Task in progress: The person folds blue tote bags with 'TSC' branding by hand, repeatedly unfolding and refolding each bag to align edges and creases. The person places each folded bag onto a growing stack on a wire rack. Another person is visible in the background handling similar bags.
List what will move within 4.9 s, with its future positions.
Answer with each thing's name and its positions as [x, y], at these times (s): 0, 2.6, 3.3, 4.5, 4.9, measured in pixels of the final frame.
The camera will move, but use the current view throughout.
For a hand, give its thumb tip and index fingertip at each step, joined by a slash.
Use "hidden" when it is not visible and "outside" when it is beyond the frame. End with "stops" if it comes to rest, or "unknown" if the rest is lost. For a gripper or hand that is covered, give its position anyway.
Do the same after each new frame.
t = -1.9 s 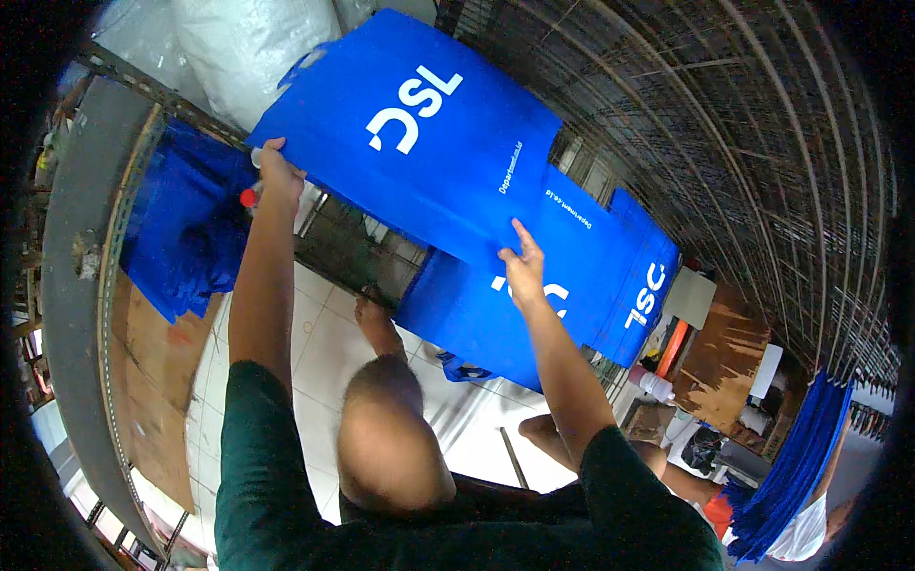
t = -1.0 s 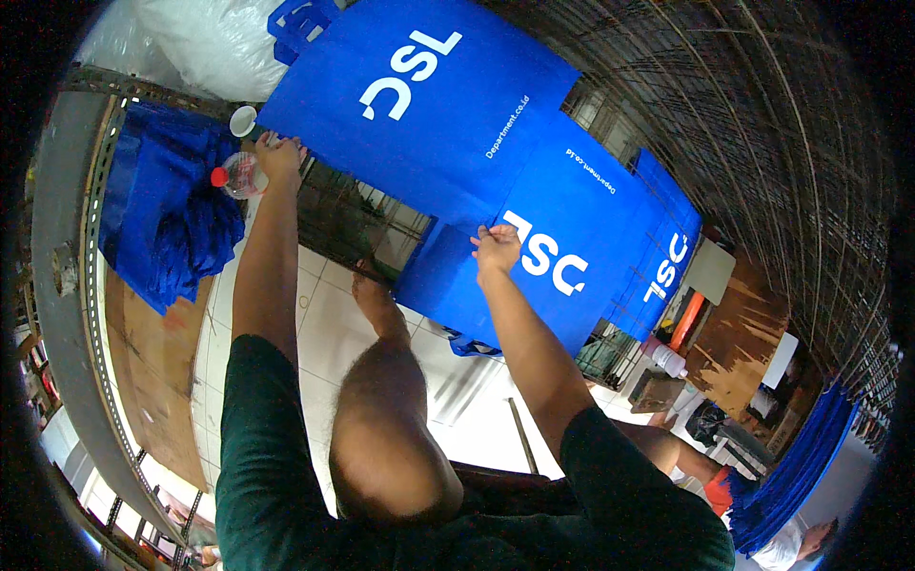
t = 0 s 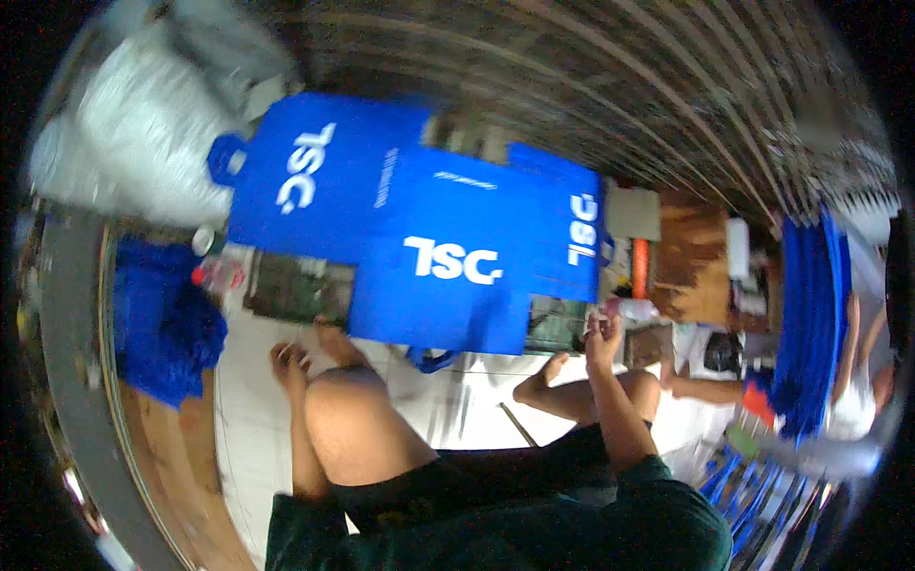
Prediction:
blue DSL tote bag: hidden [798, 417] [741, 483] [644, 289] [578, 229]
right hand: [595, 315]/[601, 311] [871, 415]/[870, 414] unknown

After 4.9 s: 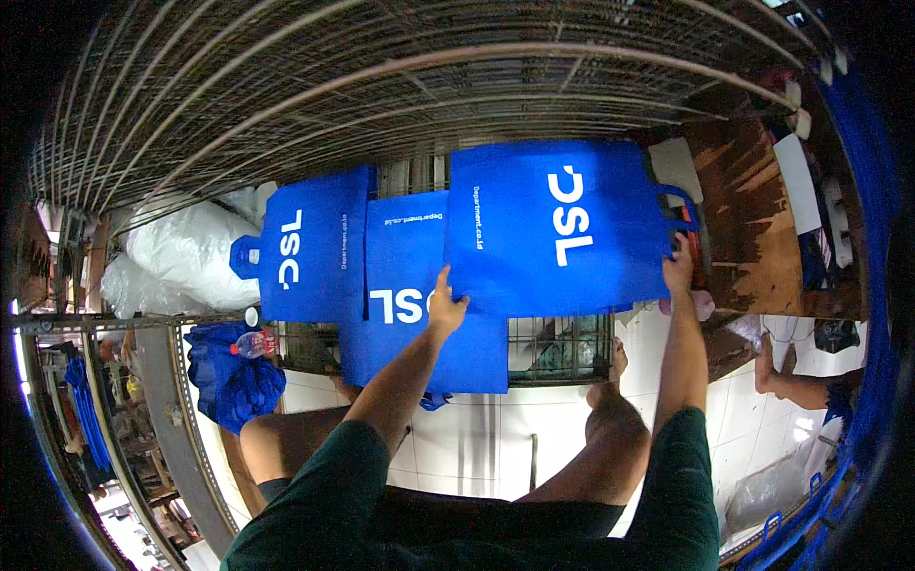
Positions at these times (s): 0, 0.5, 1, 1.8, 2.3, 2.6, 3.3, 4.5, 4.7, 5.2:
hinged wire rack tray: hidden hidden hidden [441, 143] [410, 214] [426, 295] [442, 278] [419, 279] stops
left hand: [465, 301]/[448, 272] [467, 311]/[463, 298] [467, 320]/[457, 319] [305, 210]/[346, 175] [298, 242]/[321, 226] [419, 380]/[432, 379] [428, 362]/[453, 369] [469, 471]/[471, 444] outside/[634, 542] unknown
right hand: [665, 257]/[673, 233] [660, 271]/[664, 255] [663, 274]/[668, 256] [648, 332]/[661, 313] [652, 458]/[662, 447] [675, 473]/[685, 463] unknown

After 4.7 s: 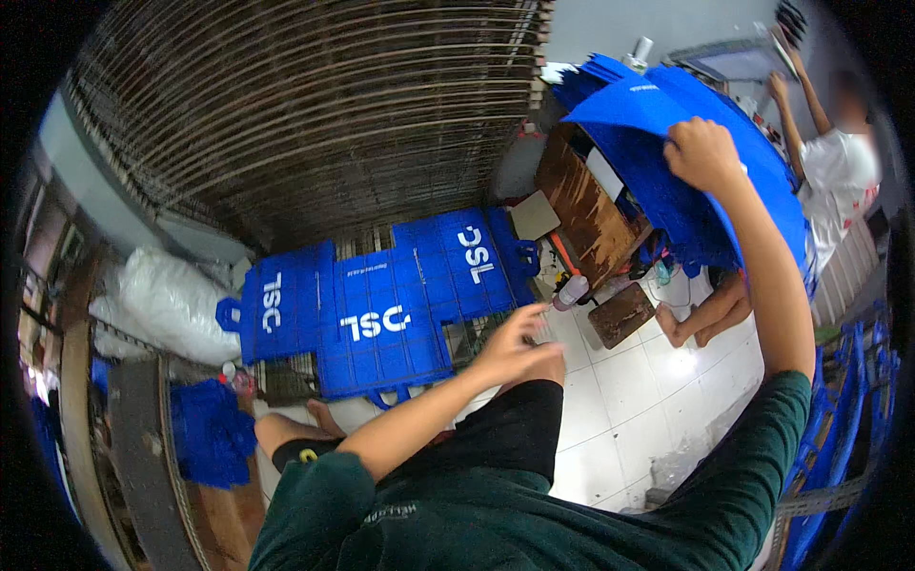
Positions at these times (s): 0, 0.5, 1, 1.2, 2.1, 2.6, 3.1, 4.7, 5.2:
blue DSL tote bag: [686, 150] [563, 239] [410, 313] [349, 317] [367, 309] [383, 326] stops
blue DSL tote bag: hidden hidden hidden hidden hidden hidden hidden [745, 112] [706, 148]
left hand: [556, 352]/[540, 307] [527, 315]/[501, 250] [300, 265]/[300, 245] [254, 273]/[257, 256] [305, 364]/[295, 342] [323, 375]/[324, 366] [323, 380]/[322, 370] unknown
right hand: [675, 146]/[685, 145] [461, 137]/[495, 124] [485, 366]/[448, 388] [443, 371]/[425, 364] [449, 330]/[443, 318] [456, 348]/[450, 339] [461, 352]/[457, 342] [831, 207]/[787, 180] [789, 118]/[795, 107]

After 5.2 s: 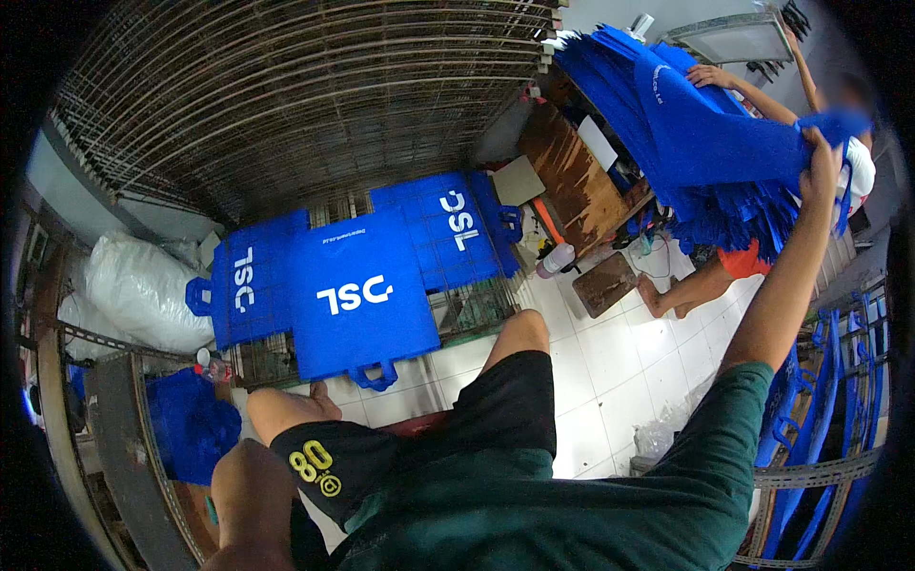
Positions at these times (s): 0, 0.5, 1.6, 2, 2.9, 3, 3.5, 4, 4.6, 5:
blue DSL tote bag: [722, 136] [745, 124] [306, 252] [264, 328] [223, 247] [223, 244] [257, 277] [267, 286] stops
right hand: [808, 125]/[814, 117] [781, 104]/[737, 3] [335, 80]/[323, 12] [407, 366]/[389, 395] [288, 221]/[283, 202] [288, 226]/[287, 203] [315, 292]/[315, 278] [324, 311]/[327, 307] stops

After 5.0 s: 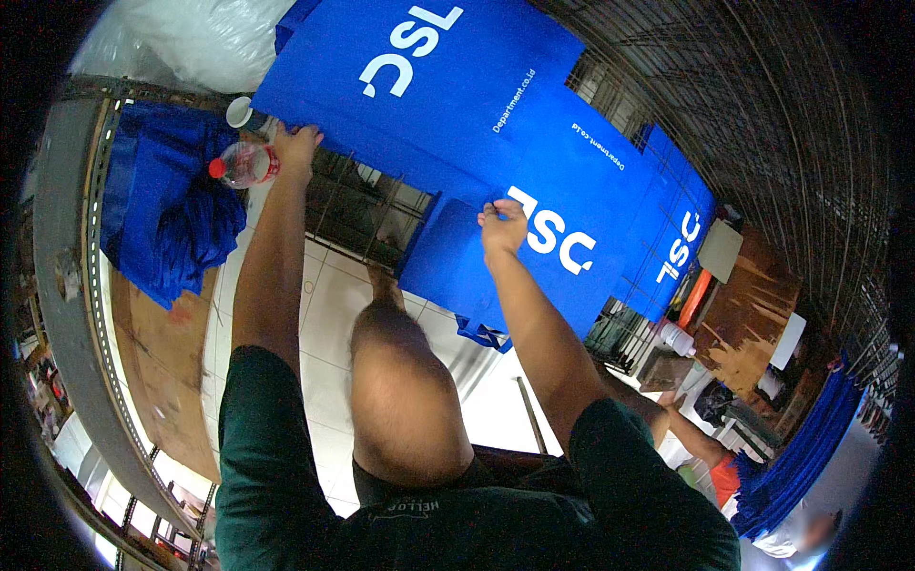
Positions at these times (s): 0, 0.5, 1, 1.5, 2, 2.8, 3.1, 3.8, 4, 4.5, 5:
blue DSL tote bag: [425, 83] [430, 58] stops
left hand: [316, 126]/[293, 113] [338, 279]/[308, 259] [428, 423]/[409, 389] [537, 508]/[543, 488] [517, 491]/[518, 471] [519, 469]/[522, 451] [515, 464]/[516, 445] [528, 465]/[526, 444] [630, 482]/[638, 459] [755, 535]/[769, 511] [698, 566]/[738, 512]
right hand: [487, 206]/[492, 205] [550, 292]/[559, 285] [561, 390]/[569, 374] [707, 408]/[697, 414] [726, 431]/[720, 435] [741, 453]/[745, 443] [785, 516]/[786, 515] [786, 512]/[786, 510] [784, 530]/[767, 550] outside [671, 532]/[688, 506]

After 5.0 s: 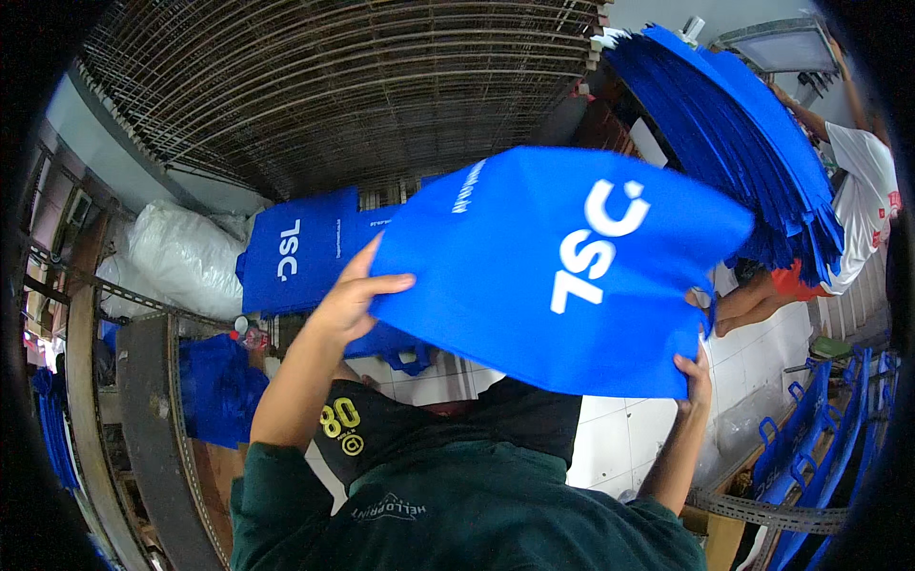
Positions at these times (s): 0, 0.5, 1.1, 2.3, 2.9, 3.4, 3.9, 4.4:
blue DSL tote bag: [565, 264] [497, 240] [495, 205] [493, 214] [495, 217] [491, 211] stops
hinged wire rack tray: hidden hidden hidden hidden hidden hidden [398, 128] [395, 241]
left hand: [414, 281]/[412, 231] [379, 239]/[377, 231] [439, 266]/[422, 251] [441, 283]/[435, 275] [440, 284]/[430, 283] [402, 165]/[410, 165] [370, 100]/[378, 100] [411, 282]/[415, 283]
right hand: [676, 361]/[681, 326] [604, 204]/[587, 190] [584, 224]/[584, 210] [580, 250]/[583, 242] [583, 258]/[588, 248] [564, 309]/[572, 299] [534, 322]/[538, 310] [522, 338]/[525, 324]

